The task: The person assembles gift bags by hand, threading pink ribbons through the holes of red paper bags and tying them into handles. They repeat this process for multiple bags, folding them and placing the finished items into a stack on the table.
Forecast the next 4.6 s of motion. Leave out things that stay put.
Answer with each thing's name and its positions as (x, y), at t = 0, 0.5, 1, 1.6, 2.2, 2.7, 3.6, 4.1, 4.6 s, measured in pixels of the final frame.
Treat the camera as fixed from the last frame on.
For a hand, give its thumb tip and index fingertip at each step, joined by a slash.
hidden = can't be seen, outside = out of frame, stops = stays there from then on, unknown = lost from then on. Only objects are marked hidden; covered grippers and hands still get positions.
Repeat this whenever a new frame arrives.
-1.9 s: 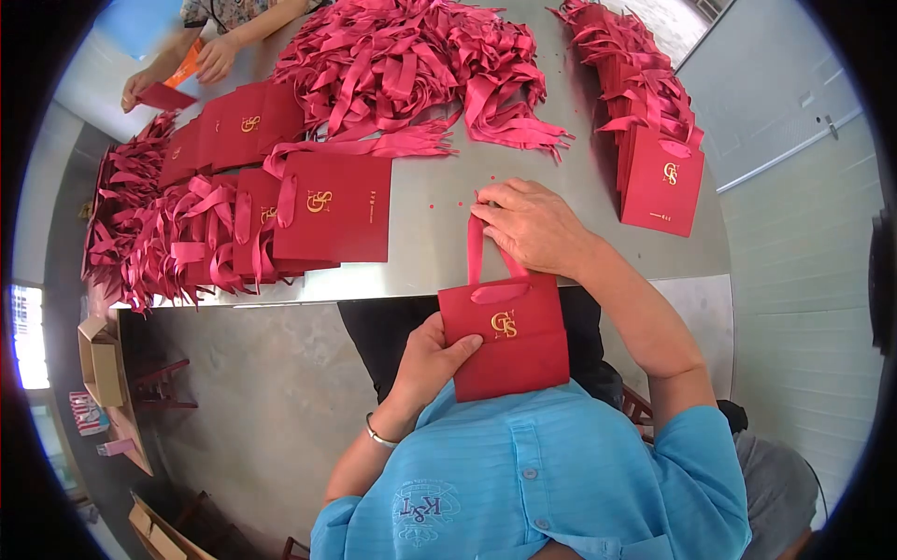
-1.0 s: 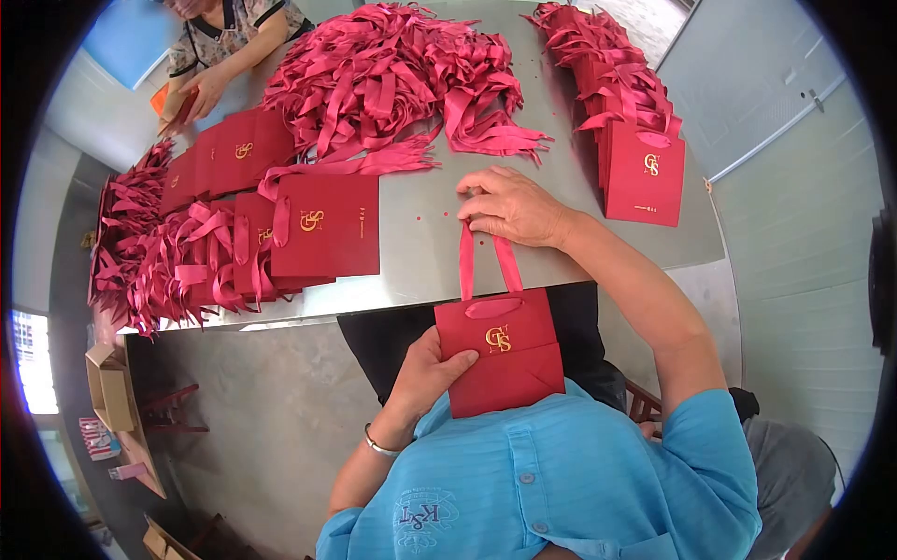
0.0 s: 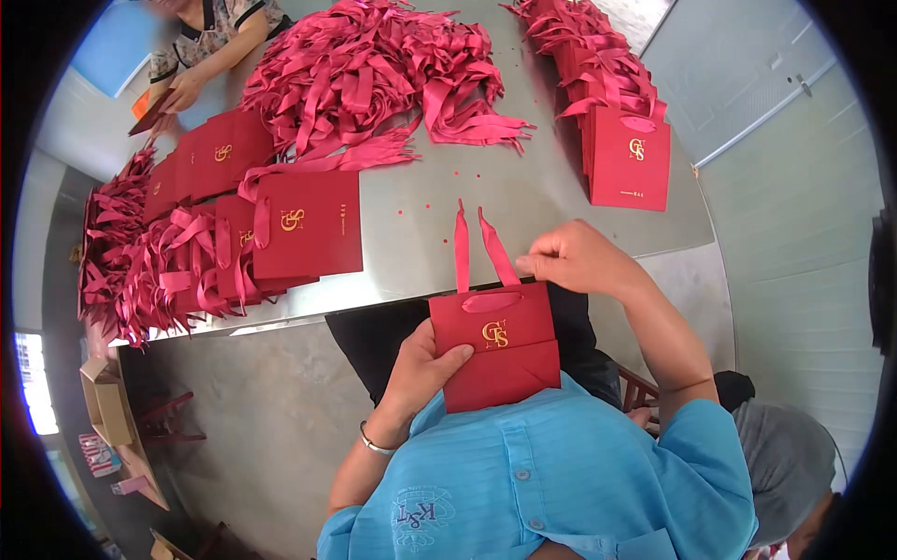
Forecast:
red paper gift bag with gold logo: (496, 346) (497, 350) (489, 341) (497, 268) (457, 339) (491, 323) (464, 349) (478, 326) (479, 342)
left hand: (471, 346)/(469, 317) (467, 354)/(463, 314) (458, 346)/(453, 311) (450, 321)/(409, 270) (382, 363)/(442, 275) (456, 308)/(463, 285) (442, 342)/(450, 326) (431, 322)/(434, 314) (448, 324)/(455, 313)
right hand: (524, 264)/(540, 266) (512, 276)/(533, 284) (505, 255)/(511, 263) (522, 259)/(524, 219) (435, 322)/(426, 265) (499, 294)/(507, 264) (475, 340)/(473, 327) (500, 319)/(488, 296) (487, 332)/(486, 318)

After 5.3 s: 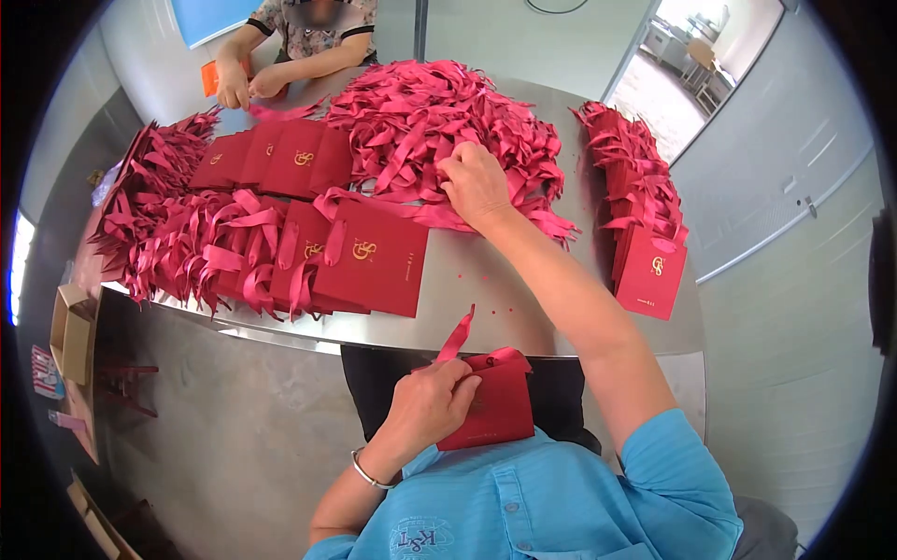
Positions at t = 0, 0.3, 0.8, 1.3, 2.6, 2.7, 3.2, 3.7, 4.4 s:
pink satin ribbon: hidden (454, 170) (498, 187) (512, 272) (550, 323) (549, 323) (547, 322) (545, 321) (539, 316)
left hand: (473, 381)/(467, 376) (470, 376)/(460, 371) (476, 371)/(470, 366) (479, 368)/(477, 362) (489, 382)/(494, 375) (494, 383)/(499, 373) (486, 389)/(497, 373) (485, 378)/(491, 371) (487, 372)/(489, 360)
right hand: (447, 180)/(446, 170) (450, 169)/(458, 166) (503, 176)/(503, 172) (522, 283)/(514, 264) (504, 359)/(506, 353) (500, 360)/(502, 354) (494, 363)/(496, 357) (500, 354)/(502, 348) (497, 356)/(499, 349)

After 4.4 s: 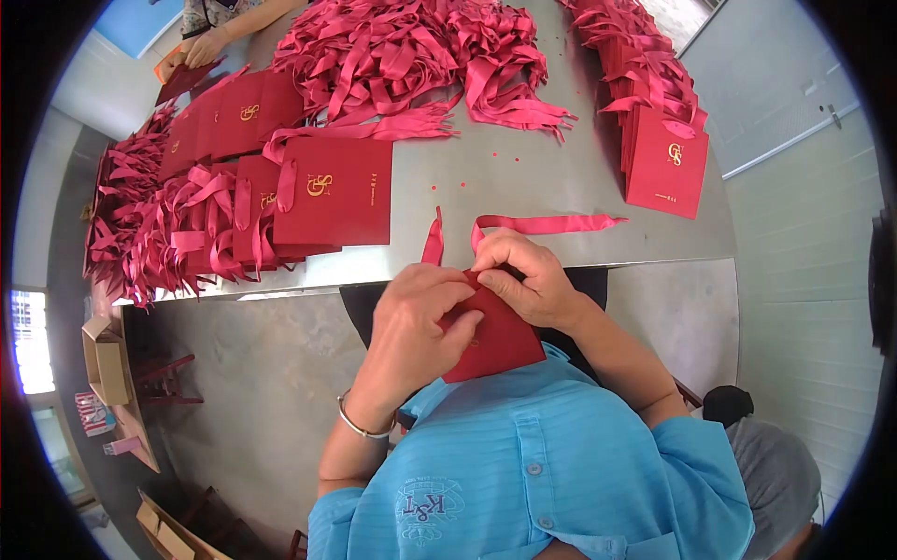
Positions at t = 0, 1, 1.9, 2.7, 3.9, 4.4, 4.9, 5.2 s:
red paper gift bag with gold logo: (486, 326) (482, 328) (478, 323) (470, 322) (460, 329) (472, 325) (481, 317) (480, 321)
pink satin ribbon: (526, 224) (515, 220) (523, 221) (540, 251) (546, 261) (557, 247) (527, 292) (534, 298)
left hand: (467, 301)/(466, 286) (459, 316)/(465, 301) (467, 305)/(464, 300) (464, 306)/(471, 295) (465, 298)/(477, 284) (468, 296)/(485, 279) (472, 294)/(469, 278) (488, 299)/(484, 281)
right hand: (479, 279)/(481, 270) (471, 267)/(471, 260) (503, 272)/(505, 264) (505, 292)/(508, 296) (479, 298)/(483, 288) (489, 297)/(495, 289) (494, 256)/(488, 250) (493, 257)/(484, 255)

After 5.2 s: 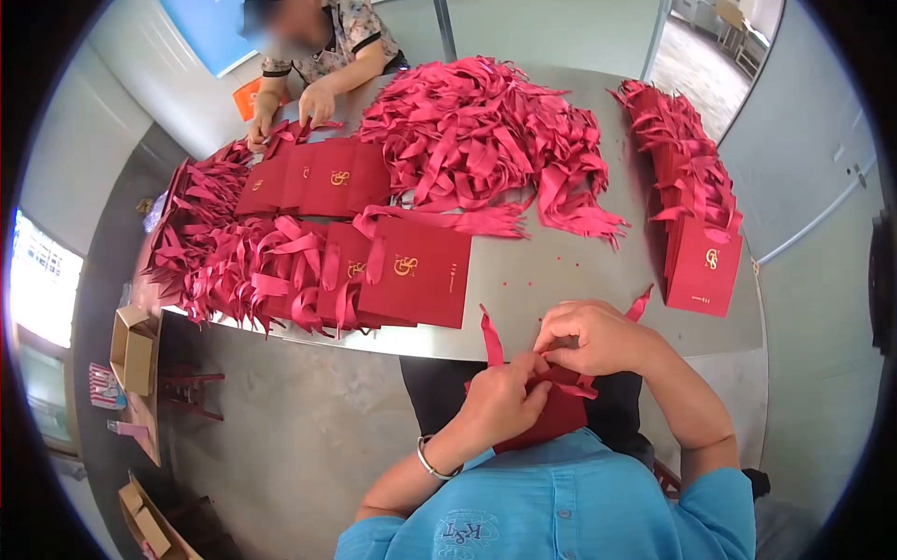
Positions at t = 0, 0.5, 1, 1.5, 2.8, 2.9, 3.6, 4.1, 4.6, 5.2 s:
pink satin ribbon: (582, 388) (583, 414) (576, 383) (563, 379) (564, 377) (566, 374) (548, 331) (542, 322) stops
left hand: (543, 386)/(542, 370) (553, 402)/(553, 394) (544, 399)/(546, 389) (532, 385)/(534, 378) (531, 406)/(532, 396) (534, 407)/(535, 396) (538, 364)/(539, 356) (535, 354)/(537, 345) stops
right hand: (553, 352)/(545, 350) (563, 384)/(529, 381) (539, 347)/(531, 331) (544, 304)/(541, 293) (584, 389)/(592, 387) (579, 367)/(584, 373) (562, 310)/(555, 314) (541, 291)/(548, 296) (543, 282)/(551, 282) (545, 279)/(556, 277)

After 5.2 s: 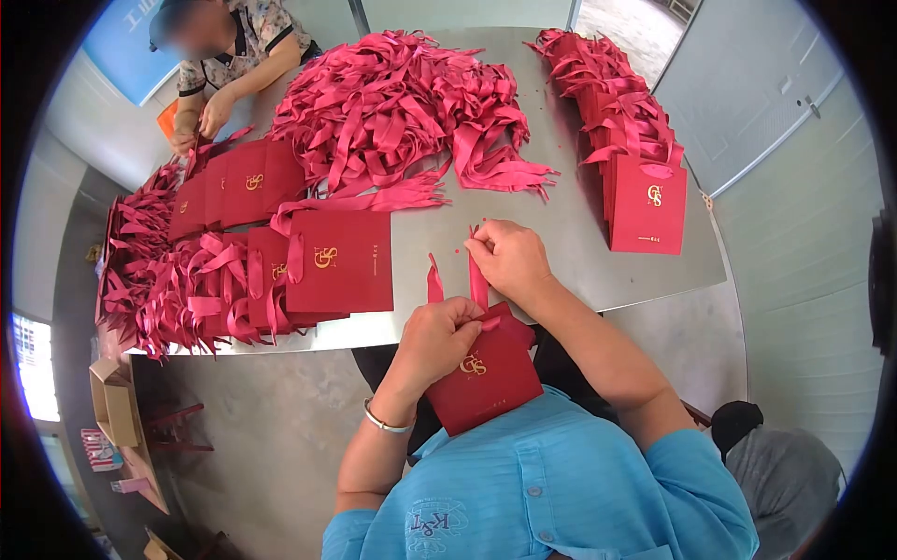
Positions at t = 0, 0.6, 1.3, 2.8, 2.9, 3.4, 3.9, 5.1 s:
pink satin ribbon: (479, 283) (488, 312) (478, 313) (467, 303) (463, 304) (468, 310) (466, 306) (454, 299)
left hand: (475, 324)/(478, 318) (475, 325)/(479, 318) (471, 323)/(476, 319) (479, 336)/(484, 324) (481, 330)/(485, 319) (471, 319)/(468, 318) (470, 309)/(460, 328) (474, 328)/(475, 310)
right hand: (471, 243)/(483, 240) (515, 331)/(525, 311) (493, 324)/(490, 295) (407, 209)/(398, 198) (372, 257)/(369, 239) (494, 330)/(497, 325) (481, 335)/(483, 320) (456, 315)/(455, 315)

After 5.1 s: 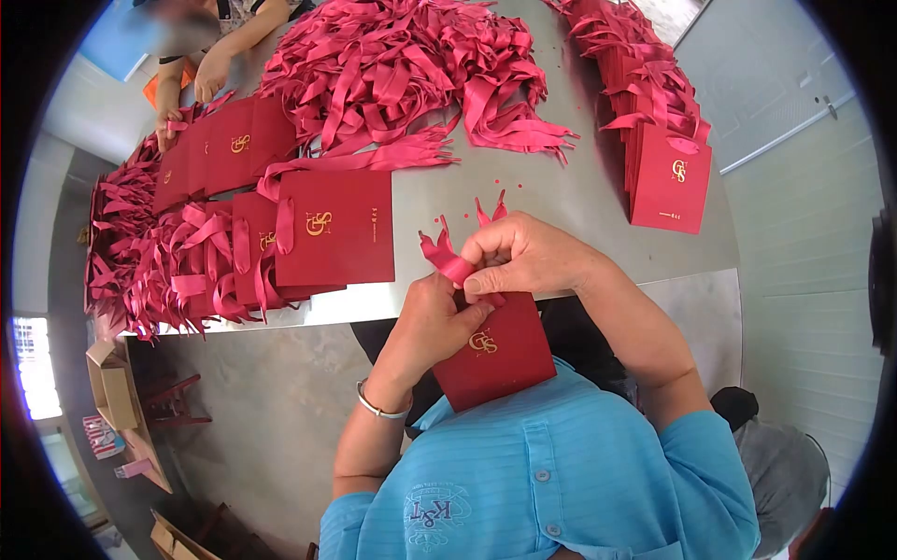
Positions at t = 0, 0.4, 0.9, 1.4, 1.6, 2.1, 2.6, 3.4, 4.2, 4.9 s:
red paper gift bag with gold logo: (491, 346) (488, 346) (482, 343) (487, 344) (483, 344) (480, 345) (478, 352) (478, 349) (485, 356) (468, 350)
pink satin ribbon: (467, 273) (448, 284) (453, 267) (466, 241) (468, 258) (473, 278) (481, 284) (467, 290) (475, 303) (469, 316)
left hand: (485, 304)/(487, 284) (467, 292)/(473, 277) (428, 322)/(428, 304) (437, 325)/(435, 308) (432, 329)/(430, 311) (436, 326)/(435, 314) (426, 339)/(436, 326) (432, 340)/(447, 316) (440, 336)/(445, 326) (434, 331)/(440, 318)
right hand: (468, 292)/(467, 291) (450, 294)/(448, 291) (456, 274)/(450, 265) (449, 213)/(436, 183) (451, 230)/(435, 191) (468, 270)/(452, 258) (473, 270)/(450, 256) (454, 306)/(445, 289) (446, 297)/(440, 283) (460, 333)/(454, 330)

